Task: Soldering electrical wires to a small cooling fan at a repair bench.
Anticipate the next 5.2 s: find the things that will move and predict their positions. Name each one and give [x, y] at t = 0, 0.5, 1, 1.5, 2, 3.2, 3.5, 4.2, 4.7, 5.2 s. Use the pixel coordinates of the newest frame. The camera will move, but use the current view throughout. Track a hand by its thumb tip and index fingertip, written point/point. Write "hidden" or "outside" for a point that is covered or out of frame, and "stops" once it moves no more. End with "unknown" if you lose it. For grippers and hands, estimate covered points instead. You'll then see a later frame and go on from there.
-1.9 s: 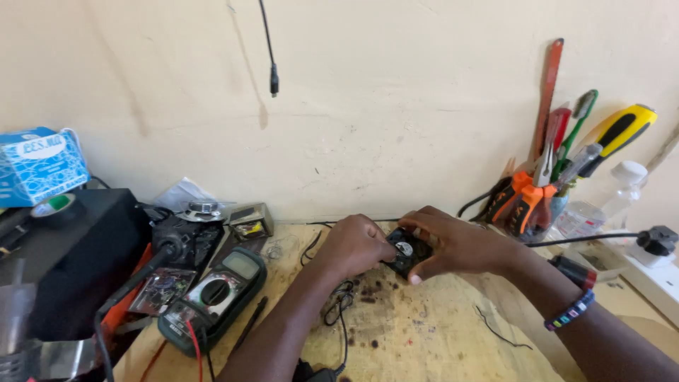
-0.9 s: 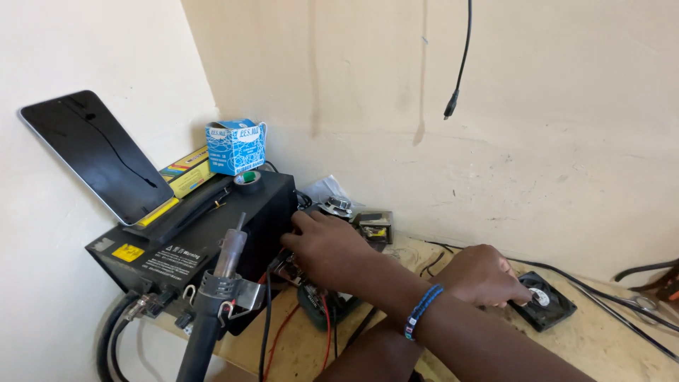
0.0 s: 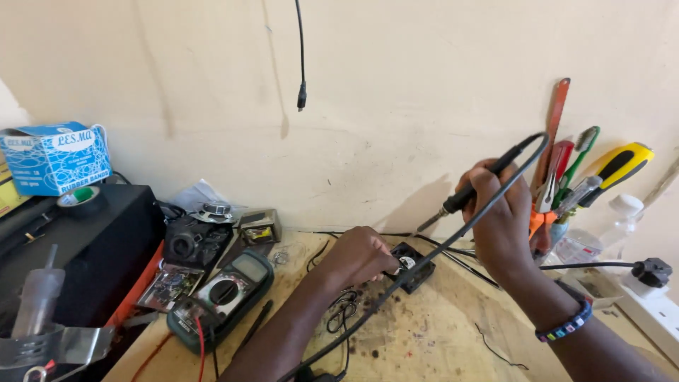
black soldering iron: [469, 192] [466, 215] [469, 231] [472, 230] [470, 232] stops
left hand: [394, 266]/[391, 271] [406, 264]/[393, 274] [402, 266]/[394, 275] [407, 265]/[398, 272] stops
right hand: [476, 166]/[464, 178] [453, 206]/[463, 205] [455, 224]/[466, 224] [455, 223]/[464, 224] [453, 223]/[461, 224] [452, 221]/[461, 222] [452, 222]/[459, 223] stops

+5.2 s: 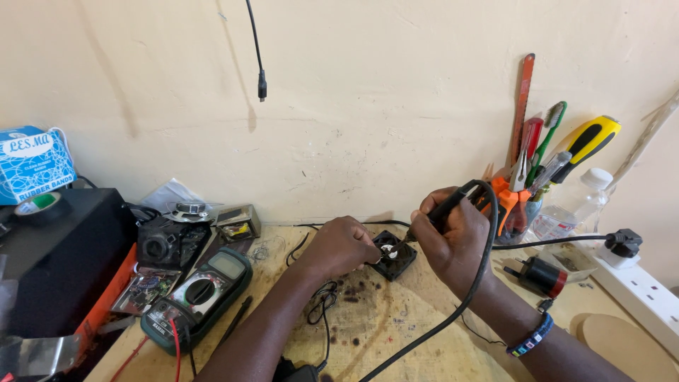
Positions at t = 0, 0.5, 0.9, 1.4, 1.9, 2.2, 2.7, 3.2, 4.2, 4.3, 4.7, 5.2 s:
black soldering iron: [437, 213] [437, 214] [439, 214] [439, 214] [437, 214] [438, 213] [440, 209] [411, 204] [408, 218] [418, 221] [442, 196] [442, 208]
left hand: [383, 251]/[375, 263] [380, 249]/[373, 263] [379, 252]/[372, 264] [380, 251]/[374, 262] [381, 253]/[374, 263] [368, 264]/[372, 251] [365, 239]/[371, 233] [382, 236]/[384, 230] [380, 238]/[378, 242] [374, 237]/[378, 237] [380, 252]/[373, 254] [375, 253]/[374, 255]
right hand: [420, 207]/[425, 207] [419, 207]/[425, 208] [422, 203]/[430, 205] [423, 203]/[429, 204] [419, 207]/[425, 208] [426, 200]/[434, 202] [428, 197]/[439, 198] [396, 225]/[382, 226] [398, 232]/[386, 239] [404, 229]/[393, 227] [431, 198]/[436, 192] [431, 197]/[438, 201]

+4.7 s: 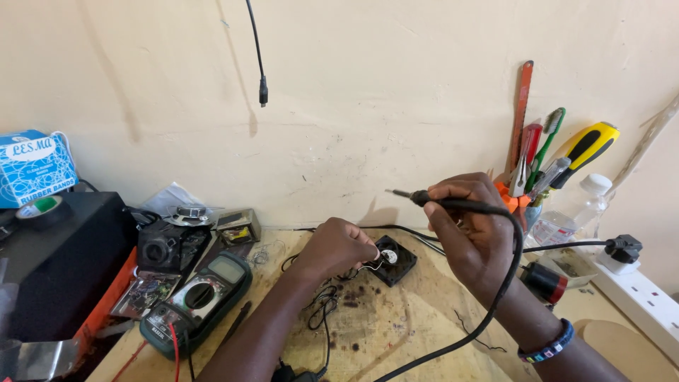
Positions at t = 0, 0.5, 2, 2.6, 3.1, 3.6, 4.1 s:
black soldering iron: [442, 202] [443, 214] [438, 219] [434, 219] stops
left hand: [380, 257]/[373, 259] [375, 258]/[375, 260] [375, 257]/[367, 273] stops
right hand: [432, 204]/[436, 197] [431, 202]/[439, 206] [421, 212]/[429, 215] [417, 214]/[424, 215] [416, 214]/[423, 216] [413, 216]/[420, 217] [413, 217]/[420, 220]

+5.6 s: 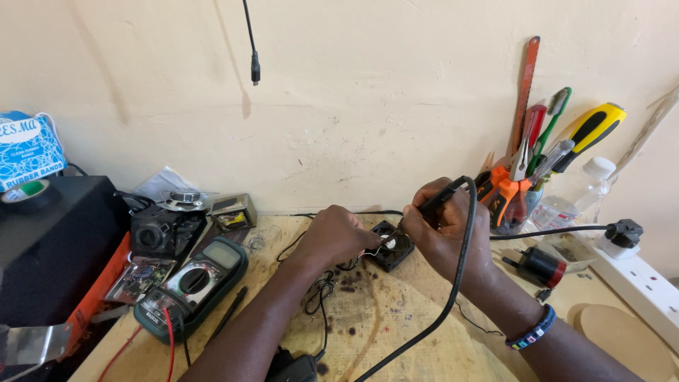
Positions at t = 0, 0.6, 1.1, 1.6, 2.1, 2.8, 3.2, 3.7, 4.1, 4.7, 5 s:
black soldering iron: [428, 207] [433, 205] [433, 205] [432, 193] [150, 150] [94, 270] [56, 278] [33, 267] [61, 279] [73, 287] [73, 279]
thin black adapter wire: [319, 291] [319, 291] [319, 291] [319, 294] [296, 305] [300, 314] [308, 309] [294, 303] [300, 297] [293, 304] [291, 303]
left hand: [376, 241]/[364, 256] [377, 240]/[363, 257] [375, 241]/[364, 256] [380, 247]/[366, 259] [365, 244]/[352, 256] [371, 249]/[374, 253] [380, 243]/[382, 241] [364, 250]/[363, 257] stops
right hand: [407, 206]/[415, 207] [413, 200]/[421, 203] [413, 202]/[422, 204] [421, 185]/[428, 191] [136, 160]/[149, 162] [129, 255]/[101, 243] [182, 303]/[215, 297] [63, 375]/[78, 369] [136, 309]/[119, 321] [56, 333]/[53, 300] [109, 305]/[73, 283]

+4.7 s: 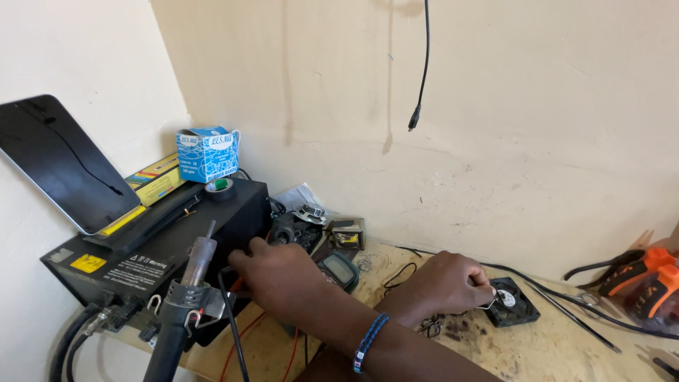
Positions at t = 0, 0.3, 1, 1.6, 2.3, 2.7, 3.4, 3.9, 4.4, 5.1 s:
small black cooling fan: [508, 302] [508, 302] [508, 302] [511, 303] [530, 303] stops
black soldering iron: [249, 260] [253, 254] [262, 254] [262, 254] [262, 254] [262, 254] [262, 254] hidden hidden hidden
black power adapter: outside outside outside outside outside [466, 271] [511, 277] [534, 307] outside outside
thin black adapter wire: [431, 324] [429, 322] [448, 305] stops
left hand: [489, 290]/[484, 296] [490, 290]/[486, 296] [487, 271]/[489, 274] [474, 248]/[476, 249] [456, 227]/[456, 230] [482, 204]/[494, 236] [574, 290]/[552, 272] [588, 324]/[588, 298] outside outside
right hand: [236, 292]/[239, 267] [277, 281]/[260, 257] [544, 267]/[531, 262] [527, 328]/[505, 268] outside/[413, 371] [488, 291]/[482, 273] outside outside outside outside

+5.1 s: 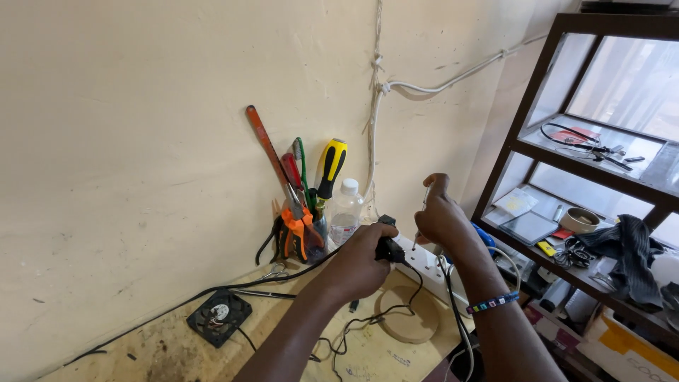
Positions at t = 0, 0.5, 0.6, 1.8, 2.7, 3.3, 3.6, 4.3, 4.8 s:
black power adapter: [389, 249] [412, 241] stops
left hand: [382, 262]/[394, 231] [407, 250]/[408, 240] [405, 248]/[406, 237] [402, 249]/[409, 242] [402, 254]/[405, 244] [404, 249]/[409, 237] [403, 248]/[409, 239] [399, 247]/[409, 244] [398, 245]/[405, 244]
right hand: [420, 216]/[426, 188] [426, 221]/[439, 194] [430, 225]/[434, 199] [448, 225]/[442, 222] [417, 221]/[427, 193] [421, 223]/[430, 197] [428, 224]/[432, 211] [417, 218]/[427, 192] [425, 223]/[427, 205]

